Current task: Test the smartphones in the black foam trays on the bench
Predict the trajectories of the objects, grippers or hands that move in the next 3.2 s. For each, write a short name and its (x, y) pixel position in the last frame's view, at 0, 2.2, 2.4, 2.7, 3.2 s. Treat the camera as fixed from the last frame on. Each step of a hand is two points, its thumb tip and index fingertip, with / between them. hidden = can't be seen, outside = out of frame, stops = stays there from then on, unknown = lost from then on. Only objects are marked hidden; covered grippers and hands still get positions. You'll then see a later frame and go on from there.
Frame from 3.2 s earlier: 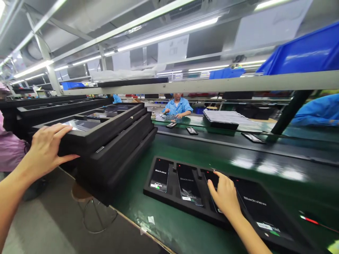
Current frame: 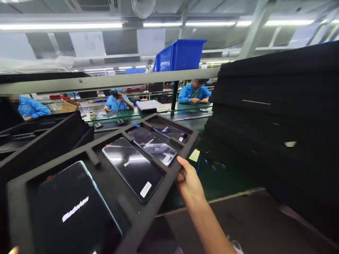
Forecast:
black foam tray of phones: (114, 176) (152, 175) (151, 181) (149, 178) (149, 178)
black foam tray: (32, 140) (32, 140) (32, 140) (32, 140) outside
right hand: (174, 157)/(177, 155) (203, 162)/(197, 163) (208, 163)/(203, 165) (177, 149)/(179, 141) outside

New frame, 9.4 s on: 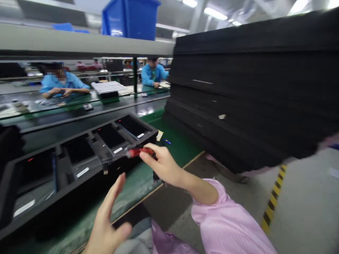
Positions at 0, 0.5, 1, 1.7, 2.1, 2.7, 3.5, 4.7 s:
blue-edged smartphone: (36, 180) (36, 180) (36, 180) (33, 181) (32, 185) (45, 206) (48, 205) (33, 209)
short black adapter cable: (155, 168) (103, 174) (86, 185) (106, 165) (105, 182) (80, 235) (72, 230) (78, 222)
short black adapter cable: (156, 171) (105, 178) (83, 184) (108, 185) (110, 191) (88, 242) (79, 237) (121, 168)
short black adapter cable: (158, 172) (105, 179) (82, 190) (106, 188) (110, 190) (87, 244) (76, 240) (122, 169)
short red adapter cable: (141, 152) (83, 192) (76, 216) (115, 164) (112, 179) (92, 241) (81, 238) hidden
right hand: (141, 152)/(140, 156) (110, 181)/(104, 172) (89, 200)/(80, 190) (90, 163)/(94, 167) (90, 181)/(97, 188) (70, 240)/(74, 235) (54, 239)/(68, 227) (107, 168)/(110, 172)

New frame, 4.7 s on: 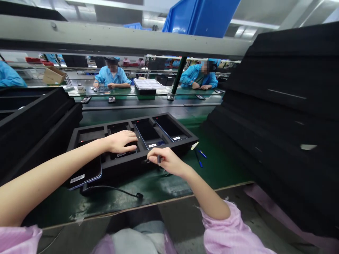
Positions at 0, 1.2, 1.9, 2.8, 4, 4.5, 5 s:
blue-edged smartphone: (122, 141) (125, 149) (124, 149) (127, 152) stops
blue-edged smartphone: (148, 133) (148, 133) (148, 133) (148, 135) (153, 143) stops
short black adapter cable: (157, 162) (139, 171) (138, 169) (149, 170) stops
short black adapter cable: (160, 162) (147, 178) (143, 171) (170, 144) (167, 160) (174, 159) (174, 159)
short red adapter cable: hidden (152, 173) (149, 170) (178, 144) (173, 161) (192, 158) (204, 159)
left hand: (138, 147)/(138, 145) (147, 145)/(134, 148) (146, 146)/(134, 149) (166, 137)/(156, 141) (170, 143)/(161, 145) (177, 128)/(173, 132) (188, 133)/(182, 135)
right hand: (147, 157)/(147, 161) (137, 170)/(135, 167) (133, 166)/(135, 166) (174, 145)/(174, 150) (163, 160)/(169, 162) (207, 141)/(190, 146) (209, 140)/(204, 150)

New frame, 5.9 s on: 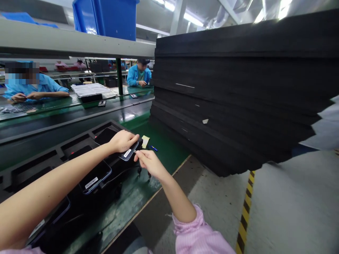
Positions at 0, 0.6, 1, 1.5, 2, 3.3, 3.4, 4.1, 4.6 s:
short red adapter cable: (147, 169) (149, 175) (144, 174) (123, 183) stops
left hand: (141, 138)/(130, 147) (141, 140)/(132, 147) (141, 141)/(133, 144) (54, 137)/(61, 133) outside outside outside (8, 203)/(62, 176) (5, 206)/(59, 176)
right hand: (135, 150)/(135, 162) (135, 152)/(138, 162) (134, 149)/(135, 157) (134, 144)/(134, 154) (130, 149)/(134, 159) (109, 148)/(116, 129) (103, 146)/(112, 127) (67, 177)/(86, 144) (68, 173)/(87, 143)

